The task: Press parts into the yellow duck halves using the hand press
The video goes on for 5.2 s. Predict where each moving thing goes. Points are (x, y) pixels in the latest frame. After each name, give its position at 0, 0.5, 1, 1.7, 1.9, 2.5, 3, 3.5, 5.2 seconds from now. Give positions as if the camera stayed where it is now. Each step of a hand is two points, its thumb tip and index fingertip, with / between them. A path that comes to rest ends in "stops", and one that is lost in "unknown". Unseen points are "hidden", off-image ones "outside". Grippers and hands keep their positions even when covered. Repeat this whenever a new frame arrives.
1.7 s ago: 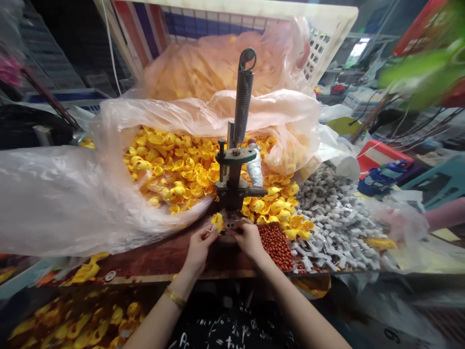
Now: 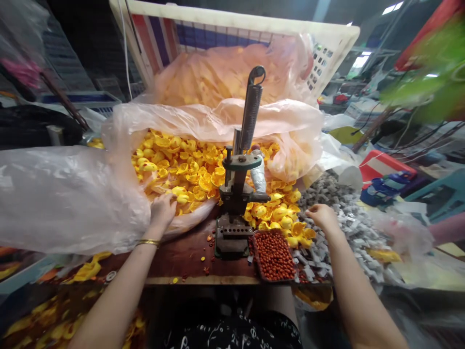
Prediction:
hand press lever with taped handle and red knob: (259, 172) (259, 172) (259, 172) (259, 172) (259, 172) (259, 172) (259, 172) (259, 172) (286, 175)
yellow plastic duck half: hidden hidden (210, 245) (216, 257) (214, 264) (212, 280) (225, 251) (211, 239) (231, 222)
small grey plastic insert: hidden (255, 228) (226, 250) hidden hidden hidden (224, 262) hidden hidden
left hand: (177, 201)/(178, 198) (185, 199)/(185, 190) (204, 231)/(206, 234) (222, 235)/(215, 248) (217, 237)/(217, 255) (217, 252)/(211, 266) (230, 272)/(229, 259) (212, 245)/(210, 242) (231, 229)/(233, 228)
right hand: (306, 214)/(308, 214) (265, 223)/(258, 223) (228, 253)/(228, 249) (223, 273)/(213, 274) (220, 282)/(211, 280) (217, 302)/(206, 295) (236, 265)/(227, 254) (272, 245)/(270, 247) (280, 165)/(276, 162)

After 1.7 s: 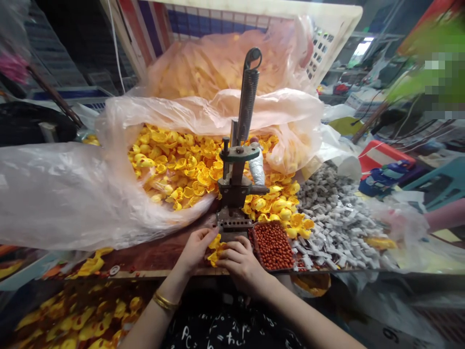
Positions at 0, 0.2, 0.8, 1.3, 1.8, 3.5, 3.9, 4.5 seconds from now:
hand press lever with taped handle and red knob: (256, 164) (256, 164) (256, 164) (256, 164) (256, 164) (284, 166) (258, 163) (257, 164)
yellow plastic duck half: (217, 249) (215, 256) (213, 271) (225, 243) (212, 233) (231, 216) (225, 218) hidden
left hand: (221, 228)/(215, 241) (217, 231)/(218, 248) (217, 245)/(211, 259) (231, 263)/(229, 251) (213, 238)/(210, 236) (230, 222)/(233, 222) (229, 217)/(231, 217) (174, 210)/(172, 214)
right hand: (224, 264)/(213, 266) (221, 273)/(212, 272) (218, 292)/(207, 286) (236, 257)/(227, 246) (271, 237)/(269, 239) (279, 156)/(274, 153) (263, 146)/(257, 154) (298, 211)/(300, 213)

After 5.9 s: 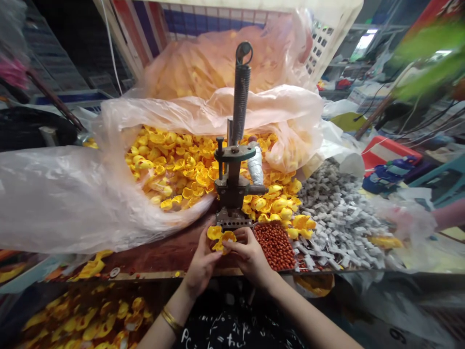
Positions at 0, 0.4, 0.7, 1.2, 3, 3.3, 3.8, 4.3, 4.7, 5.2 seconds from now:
yellow plastic duck half: (221, 238) (219, 234) (216, 234) (222, 233) (195, 232) hidden hidden hidden hidden hidden
yellow plastic duck half: hidden hidden hidden hidden hidden (175, 202) (185, 226) (192, 231) (215, 233) (216, 237)
small grey plastic insert: (226, 243) (218, 240) (212, 239) hidden hidden hidden hidden hidden hidden hidden
small grey plastic insert: hidden hidden hidden hidden hidden hidden hidden hidden (226, 245) (216, 240)
left hand: (220, 249)/(215, 223) (222, 244)/(221, 237) (220, 242)/(217, 234) (220, 239)/(220, 231) (191, 231)/(187, 233) (173, 206)/(173, 201) (182, 228)/(181, 214) (202, 237)/(188, 222) (220, 245)/(209, 226) (221, 249)/(214, 236)
right hand: (229, 252)/(219, 245) (272, 242)/(265, 244) (270, 240)/(266, 242) (227, 244)/(225, 243) (274, 171)/(271, 175) (314, 218)/(307, 213) (310, 213)/(310, 211) (311, 208)/(313, 207) (229, 245)/(229, 246) (218, 256)/(218, 258)

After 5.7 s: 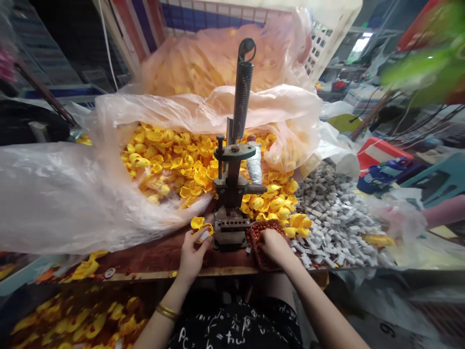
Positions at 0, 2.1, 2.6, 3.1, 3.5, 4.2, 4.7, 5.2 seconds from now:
hand press lever with taped handle and red knob: (254, 163) (282, 156) (254, 162) stops
yellow plastic duck half: (202, 229) (222, 213) hidden hidden hidden hidden hidden hidden
yellow plastic duck half: hidden hidden hidden hidden hidden (156, 205) (214, 240) (205, 228)
small grey plastic insert: hidden hidden hidden hidden hidden (273, 216) (240, 228) (205, 241)
left hand: (211, 235)/(208, 226) (230, 220)/(229, 221) (167, 227)/(170, 220) (188, 204)/(187, 203) (190, 206)/(196, 198) (175, 212)/(156, 196) (217, 253)/(212, 241) (213, 244)/(213, 233)
right hand: (266, 239)/(263, 242) (270, 151)/(266, 150) (316, 199)/(315, 200) (311, 206)/(311, 205) (305, 200)/(310, 199) (267, 220)/(269, 214) (221, 256)/(215, 255) (250, 237)/(244, 233)

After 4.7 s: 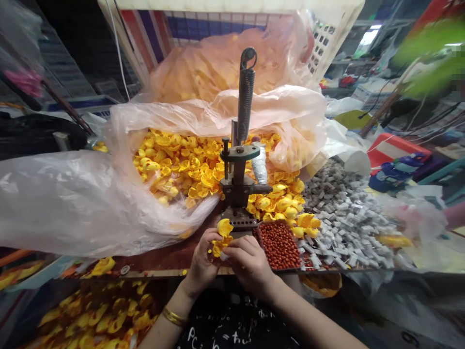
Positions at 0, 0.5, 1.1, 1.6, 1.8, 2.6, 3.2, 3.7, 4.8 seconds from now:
hand press lever with taped handle and red knob: (259, 163) (259, 163) (259, 163) (259, 163) (259, 163) (259, 163) (267, 141) (259, 162) (259, 162)
yellow plastic duck half: (222, 238) (213, 226) (227, 230) (225, 230) (225, 230) (232, 214) (229, 214) hidden hidden
small grey plastic insert: (247, 227) (213, 239) hidden hidden hidden hidden hidden hidden hidden
left hand: (224, 251)/(219, 239) (220, 242)/(220, 231) (225, 235)/(227, 232) (223, 233)/(226, 230) (223, 232)/(226, 229) (233, 221)/(236, 217) (236, 216)/(235, 218) (181, 205)/(182, 203) (202, 221)/(202, 212)
right hand: (229, 253)/(223, 252) (257, 236)/(251, 232) (239, 240)/(234, 240) (233, 239)/(229, 237) (233, 240)/(229, 236) (265, 180)/(263, 187) (267, 129)/(261, 135) (314, 203)/(312, 203) (299, 197)/(289, 199)

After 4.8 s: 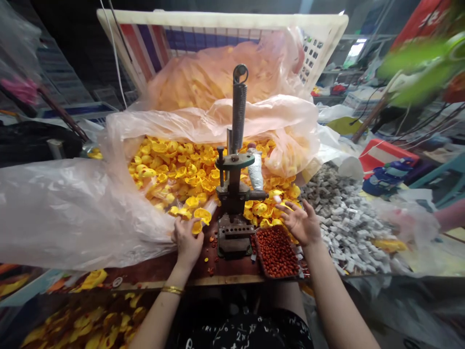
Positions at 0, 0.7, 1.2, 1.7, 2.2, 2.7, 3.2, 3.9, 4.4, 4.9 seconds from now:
hand press lever with taped handle and red knob: (255, 170) (255, 170) (255, 170) (255, 170) (255, 170) (255, 170) (255, 170) (277, 159) (255, 168) (255, 168)
yellow plastic duck half: (198, 221) (197, 247) (220, 251) (225, 245) (219, 241) (224, 240) (222, 221) (228, 220) hidden hidden
small grey plastic insert: (278, 200) (270, 212) (253, 230) (227, 257) (216, 246) hidden hidden hidden hidden hidden
left hand: (199, 229)/(199, 219) (195, 249)/(198, 241) (217, 250)/(223, 245) (228, 259)/(226, 235) (223, 249)/(219, 243) (221, 245)/(222, 243) (229, 226)/(228, 223) (234, 227)/(234, 225) (170, 235)/(164, 234) (187, 211)/(179, 209)
right hand: (295, 203)/(286, 205) (271, 211)/(272, 214) (230, 266)/(226, 264) (233, 260)/(224, 251) (270, 237)/(267, 240) (230, 251)/(226, 250) (243, 232)/(242, 235) (275, 158)/(269, 157) (317, 199)/(316, 199) (309, 208)/(307, 201)

